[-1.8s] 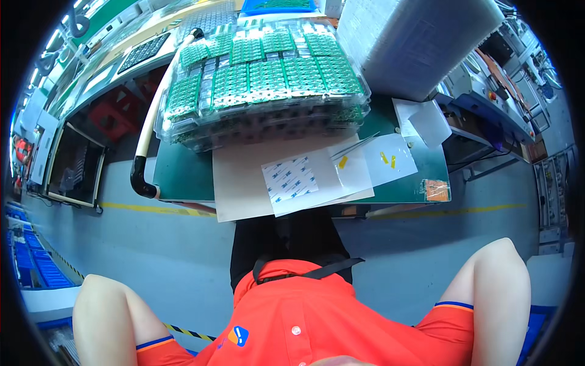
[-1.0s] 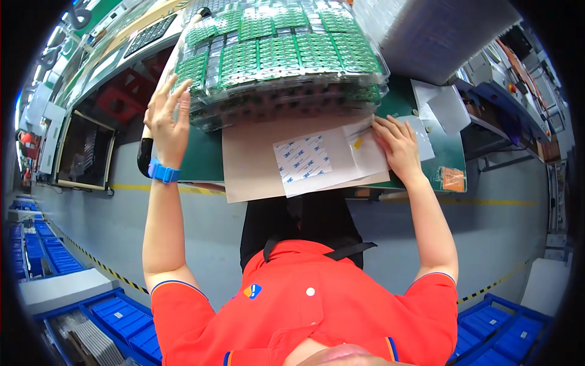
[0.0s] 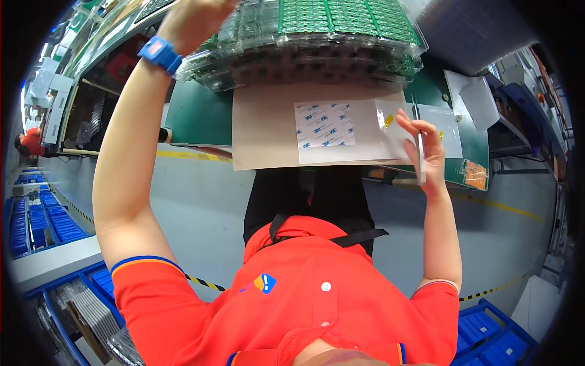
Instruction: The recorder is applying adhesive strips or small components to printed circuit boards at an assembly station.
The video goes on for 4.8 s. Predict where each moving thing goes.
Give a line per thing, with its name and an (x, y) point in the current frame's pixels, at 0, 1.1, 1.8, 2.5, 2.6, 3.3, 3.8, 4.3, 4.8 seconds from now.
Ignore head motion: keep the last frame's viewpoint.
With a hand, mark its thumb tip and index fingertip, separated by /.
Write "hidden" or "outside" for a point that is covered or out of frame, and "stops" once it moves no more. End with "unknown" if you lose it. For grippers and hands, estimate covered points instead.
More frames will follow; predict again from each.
metal tweezers: (420, 146) (413, 130) (405, 129) (411, 124) (410, 125) (413, 123) (413, 123) (418, 127) (414, 125)
left hand: (218, 9)/outside (281, 104)/(277, 97) (286, 151)/(285, 114) (339, 178)/(343, 139) (339, 175)/(343, 139) (345, 171)/(355, 140) (349, 169)/(357, 140) unknown
right hand: (404, 145)/(408, 124) (423, 125)/(402, 128) (392, 127)/(388, 132) (381, 123)/(388, 120) (379, 124)/(386, 122) (382, 121)/(390, 120) (380, 122)/(387, 122) stops

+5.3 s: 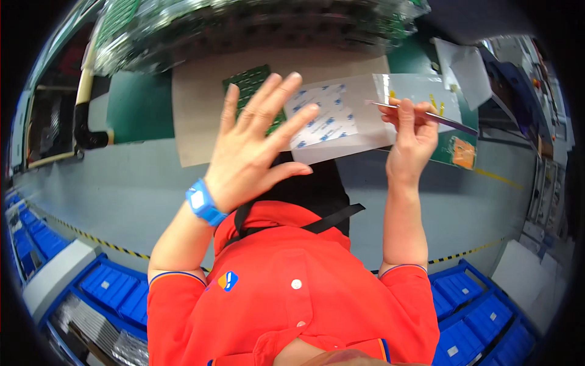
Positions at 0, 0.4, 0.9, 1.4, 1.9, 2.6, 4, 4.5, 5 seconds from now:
metal tweezers: (426, 116) (416, 114) (426, 112) (418, 114) (416, 123) (407, 133) (391, 118) (392, 122) (413, 130)
green circuit board panel: (254, 101) (254, 119) (303, 113) (310, 116) (310, 116) (304, 104) (302, 103) stops
small white adhesive piece: (368, 102) (364, 109) (369, 96) hidden hidden (347, 132) (327, 127) (335, 127) hidden
left hand: (301, 166)/(314, 108) (239, 162)/(254, 123) (275, 140)/(305, 124) (299, 72)/(306, 54) (289, 59)/(300, 47) (300, 163)/(312, 125) (303, 162)/(321, 139) (311, 160)/(326, 126) (303, 154)/(327, 126)
right hand: (405, 102)/(409, 102) (395, 103)/(398, 103) (403, 98)/(407, 99) (392, 103)/(396, 105) (386, 109)/(393, 112) (372, 121)/(384, 122) (352, 113)/(364, 112) (350, 117)/(362, 117) (382, 118)/(392, 121)

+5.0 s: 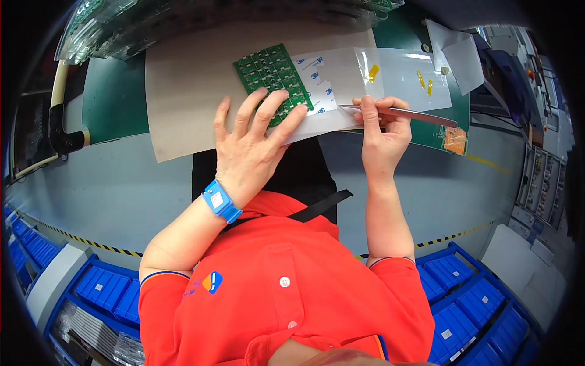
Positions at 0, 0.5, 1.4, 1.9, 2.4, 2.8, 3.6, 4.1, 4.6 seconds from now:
metal tweezers: (399, 113) (399, 113) (397, 110) (411, 115) (384, 100) (384, 102) (398, 108) stops
green circuit board panel: (272, 85) (276, 87) (285, 92) (286, 94) (289, 97) stops
small white adhesive piece: hidden hidden hidden (347, 102) (315, 110) (315, 111) hidden hidden hidden
left hand: (281, 140)/(305, 109) (289, 145)/(308, 113) (307, 145)/(314, 125) (303, 149)/(318, 119) (289, 146)/(303, 114) (290, 146)/(305, 113) (282, 133)/(317, 112) (285, 135)/(317, 114) (293, 136)/(315, 117)
right hand: (366, 99)/(376, 103) (363, 100)/(375, 103) (360, 99)/(371, 101) (387, 98)/(396, 103) (347, 92)/(359, 93) (343, 94)/(356, 96) (363, 94)/(373, 98) (364, 95)/(375, 99) (357, 97)/(369, 100)

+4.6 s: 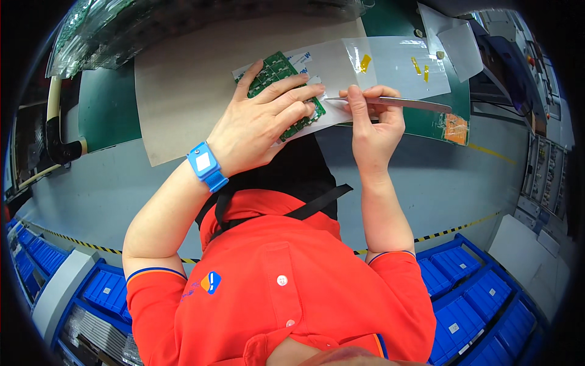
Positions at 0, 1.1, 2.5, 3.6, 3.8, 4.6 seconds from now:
metal tweezers: (390, 101) (389, 89) (378, 93) (420, 105) (404, 102) (393, 89)
green circuit board panel: (282, 95) (283, 96) (288, 99) (291, 101) stops
left hand: (288, 132)/(308, 112) (288, 131)/(308, 112) (265, 133)/(297, 111) (273, 127)/(309, 106) stops
right hand: (350, 89)/(363, 92) (353, 80)/(363, 82) (339, 84)/(352, 87) (396, 86)/(405, 92) (370, 89)/(385, 91) (349, 82)/(361, 82)

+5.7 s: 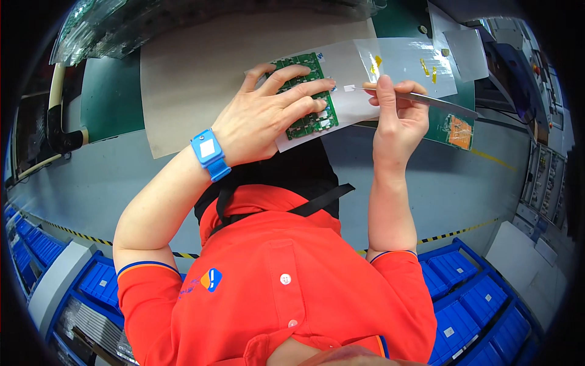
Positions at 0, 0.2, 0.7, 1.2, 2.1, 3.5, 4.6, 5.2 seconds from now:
metal tweezers: (416, 97) (405, 95) (389, 92) (390, 92) (399, 88) (391, 85) (416, 91) (400, 84)
small white adhesive piece: (349, 88) (333, 90) (316, 93) hidden hidden (322, 95) stops
small white adhesive piece: hidden hidden hidden hidden (333, 87) (320, 86) hidden hidden
left hand: (276, 127)/(314, 109) (277, 127)/(312, 101) (272, 120)/(307, 103) (273, 119)/(316, 95) (276, 118)/(310, 101) (276, 120)/(312, 97) (274, 119)/(312, 101) (269, 118)/(310, 101)
right hand: (375, 80)/(387, 87) (360, 78)/(376, 82) (340, 81)/(355, 83) (338, 84)/(353, 86) (353, 76)/(367, 80) (344, 71)/(358, 75) (360, 69)/(372, 76) (355, 71)/(369, 76)

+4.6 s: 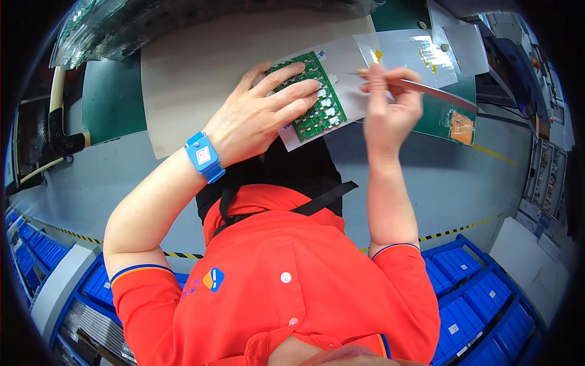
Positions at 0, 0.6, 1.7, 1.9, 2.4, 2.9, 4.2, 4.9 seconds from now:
metal tweezers: (416, 86) (400, 80) (398, 76) (419, 81) (386, 68) (384, 68) (418, 77) (399, 75)
white 3M adhesive backing sheet: (337, 81) (337, 73) (338, 72) (341, 75) (332, 62) (331, 63) (341, 76) (336, 69)
small white adhesive piece: hidden hidden (333, 80) (352, 69) (313, 71) (315, 73) hidden hidden
left hand: (276, 118)/(312, 98) (270, 117)/(310, 99) (278, 115)/(311, 96) (278, 117)/(312, 95) (276, 120)/(300, 92) (274, 122)/(296, 99) stops
right hand: (360, 66)/(372, 72) (354, 68)/(369, 73) (354, 67)/(367, 71) (381, 60)/(392, 66) (338, 57)/(354, 62) (335, 61)/(350, 64) (363, 57)/(379, 65) (352, 61)/(363, 68)

